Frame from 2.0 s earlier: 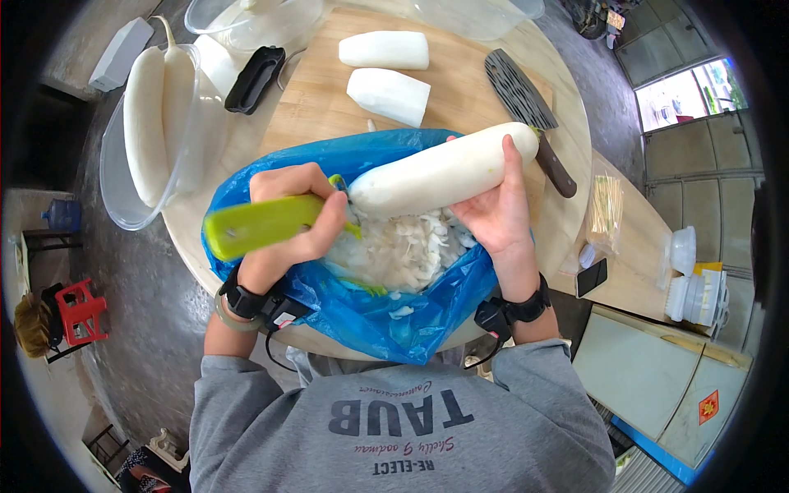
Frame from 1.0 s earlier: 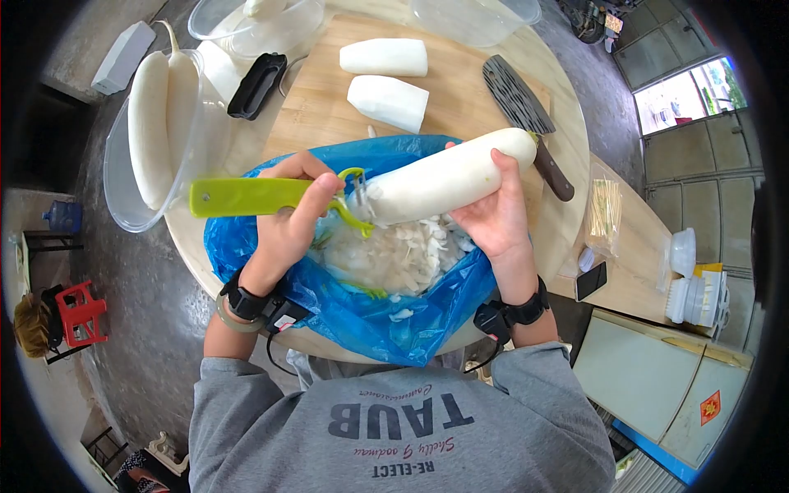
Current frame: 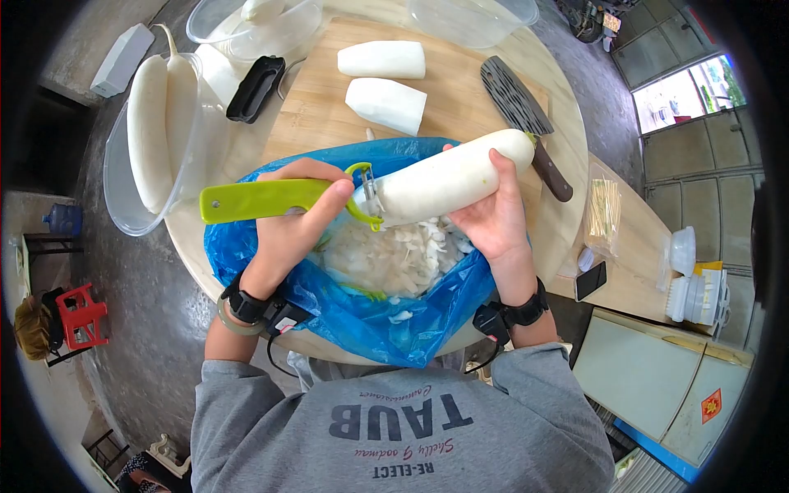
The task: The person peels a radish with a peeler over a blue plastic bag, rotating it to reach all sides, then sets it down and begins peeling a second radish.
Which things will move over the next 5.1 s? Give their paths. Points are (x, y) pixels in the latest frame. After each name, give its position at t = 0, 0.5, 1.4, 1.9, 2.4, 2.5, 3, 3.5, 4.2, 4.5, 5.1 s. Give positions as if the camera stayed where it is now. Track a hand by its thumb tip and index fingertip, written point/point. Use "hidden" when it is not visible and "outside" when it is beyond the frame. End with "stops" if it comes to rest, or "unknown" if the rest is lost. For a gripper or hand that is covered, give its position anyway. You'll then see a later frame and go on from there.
green vegetable peeler: (288, 197) (271, 179) (275, 176) (303, 199) (272, 176) (273, 176) (298, 188) (282, 181) (278, 178) (300, 210) (274, 183)
left hand: (350, 183)/(344, 183) (322, 175)/(307, 203) (323, 172)/(321, 186) (359, 191)/(355, 191) (315, 165)/(313, 182) (322, 167)/(319, 183) (351, 187)/(351, 185) (334, 176)/(332, 184) (332, 175)/(326, 188) (360, 198)/(355, 198) (323, 165)/(324, 173)

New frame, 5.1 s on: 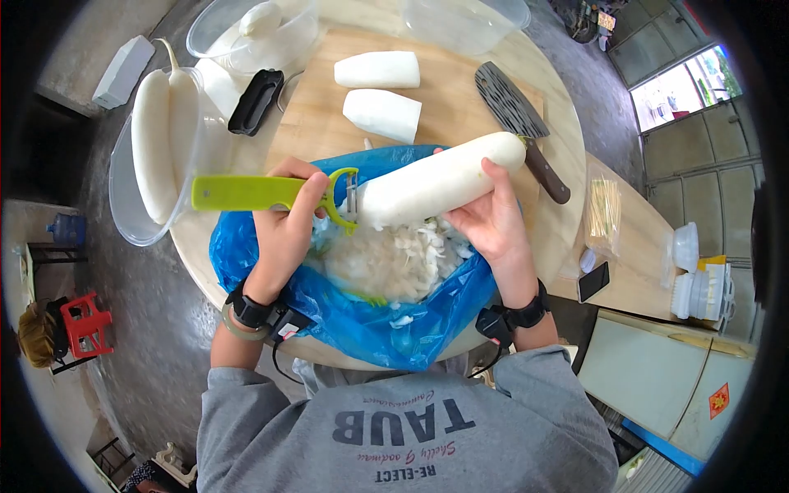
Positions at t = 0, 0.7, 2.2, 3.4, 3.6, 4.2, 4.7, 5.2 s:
green vegetable peeler: (275, 194) (260, 198) (305, 227) (271, 242) (290, 238) (304, 244) (300, 245) (300, 249)
left hand: (321, 175)/(322, 183) (306, 184)/(306, 190) (361, 214)/(350, 208) (319, 202)/(308, 205) (347, 220)/(333, 215) (353, 221)/(339, 220) (349, 228)/(340, 225) (344, 222)/(334, 223)

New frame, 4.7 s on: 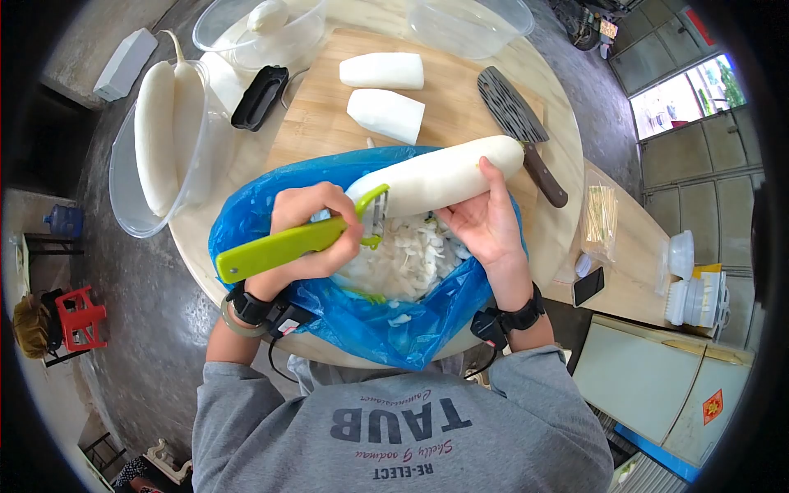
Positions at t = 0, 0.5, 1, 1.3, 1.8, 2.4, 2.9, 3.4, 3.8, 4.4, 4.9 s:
green vegetable peeler: (303, 240) (303, 244) (277, 246) (277, 248) (271, 244) (269, 241) (295, 212) (314, 222) (274, 216) (307, 219) (295, 197)
whole white radish: (435, 179) (434, 176) (439, 184) (441, 186) (449, 179) (454, 193) (448, 186) stops
left hand: (353, 225)/(344, 221) (348, 219)/(338, 220) (324, 212)/(311, 218) (324, 211)/(313, 216) (322, 215)/(307, 216) (319, 216)/(306, 216) (354, 205)/(343, 182) (370, 218)/(366, 200) (334, 196)/(324, 197) (364, 205)/(350, 203) (353, 193)/(342, 183)
right hand: (486, 159)/(454, 157) (487, 159)/(454, 158) (511, 157)/(464, 157) (519, 157)/(469, 153) (533, 162)/(479, 144) (513, 164)/(480, 149) (498, 168)/(474, 149) (495, 168)/(472, 150) stops

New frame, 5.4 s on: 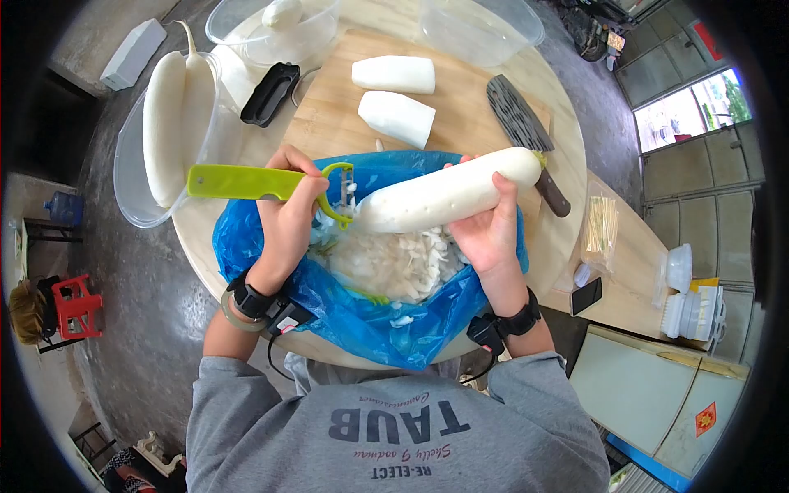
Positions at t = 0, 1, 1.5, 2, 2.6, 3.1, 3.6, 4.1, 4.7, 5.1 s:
green vegetable peeler: (271, 185) (302, 193) (289, 186) (312, 182) (294, 182) (283, 175) (279, 180) (285, 182) (316, 203) (303, 217)
whole white radish: hidden hidden (448, 195) (447, 194) (446, 195) (447, 195) (462, 197) (461, 182) (462, 189) (459, 192)
left hand: (324, 180)/(315, 178) (355, 191)/(356, 183) (344, 188)/(343, 188) (368, 191)/(366, 182) (351, 181)/(345, 180) (339, 186)/(330, 188) (330, 176)/(328, 178) (330, 178)/(328, 180) (378, 206)/(367, 192) (357, 205)/(349, 201)

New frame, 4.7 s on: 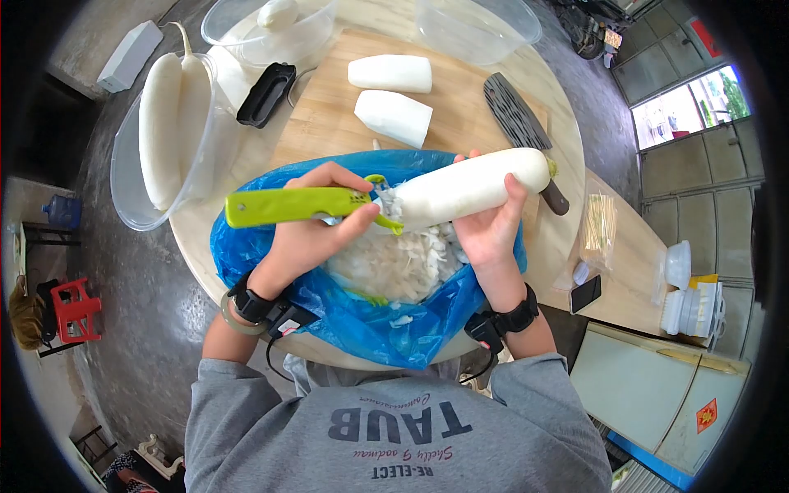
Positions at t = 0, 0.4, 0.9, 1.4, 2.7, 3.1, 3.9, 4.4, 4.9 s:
green vegetable peeler: (313, 203) (300, 218) (323, 231) (303, 198) (312, 198) (277, 181) (307, 170) (283, 176) (288, 174)
whole white radish: (460, 189) (457, 191) (459, 190) (457, 189) (458, 190) (457, 191) (456, 193) (469, 193) (452, 174)
left hand: (375, 207)/(364, 192) (355, 205)/(346, 201) (383, 231)/(371, 217) (369, 206)/(355, 192) (384, 209)/(366, 202) (337, 186)/(327, 193) (357, 181)/(353, 188) (333, 190)/(330, 201) (338, 190)/(333, 197)

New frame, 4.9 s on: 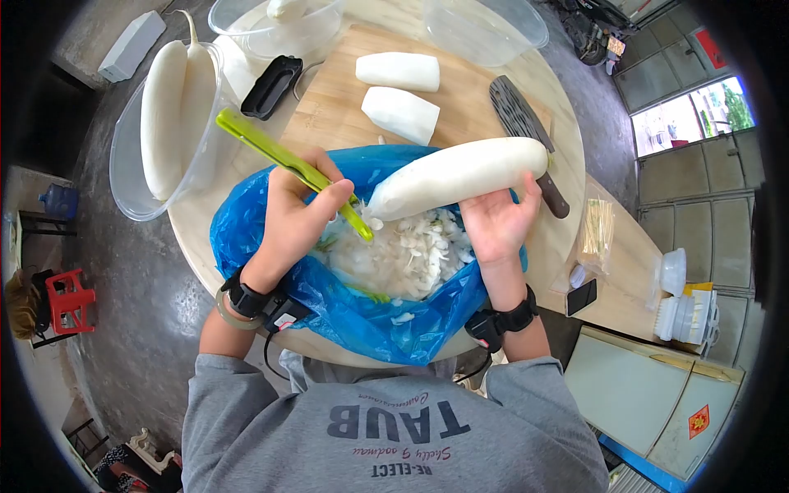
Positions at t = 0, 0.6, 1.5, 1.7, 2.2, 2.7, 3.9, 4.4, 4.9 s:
green vegetable peeler: (296, 166) (305, 186) (324, 216) (317, 207) (317, 208) (306, 204) (309, 194) (331, 213) (336, 229)
left hand: (346, 185)/(340, 191) (364, 199)/(362, 182) (375, 216)/(372, 202) (368, 209)/(361, 201) (370, 203)/(365, 199) (364, 192)/(354, 196) (364, 192)/(355, 196) (387, 206)/(377, 204) (384, 225)/(381, 218)
right hand: (532, 171)/(499, 149) (518, 177)/(501, 153) (519, 176)/(497, 151) stops

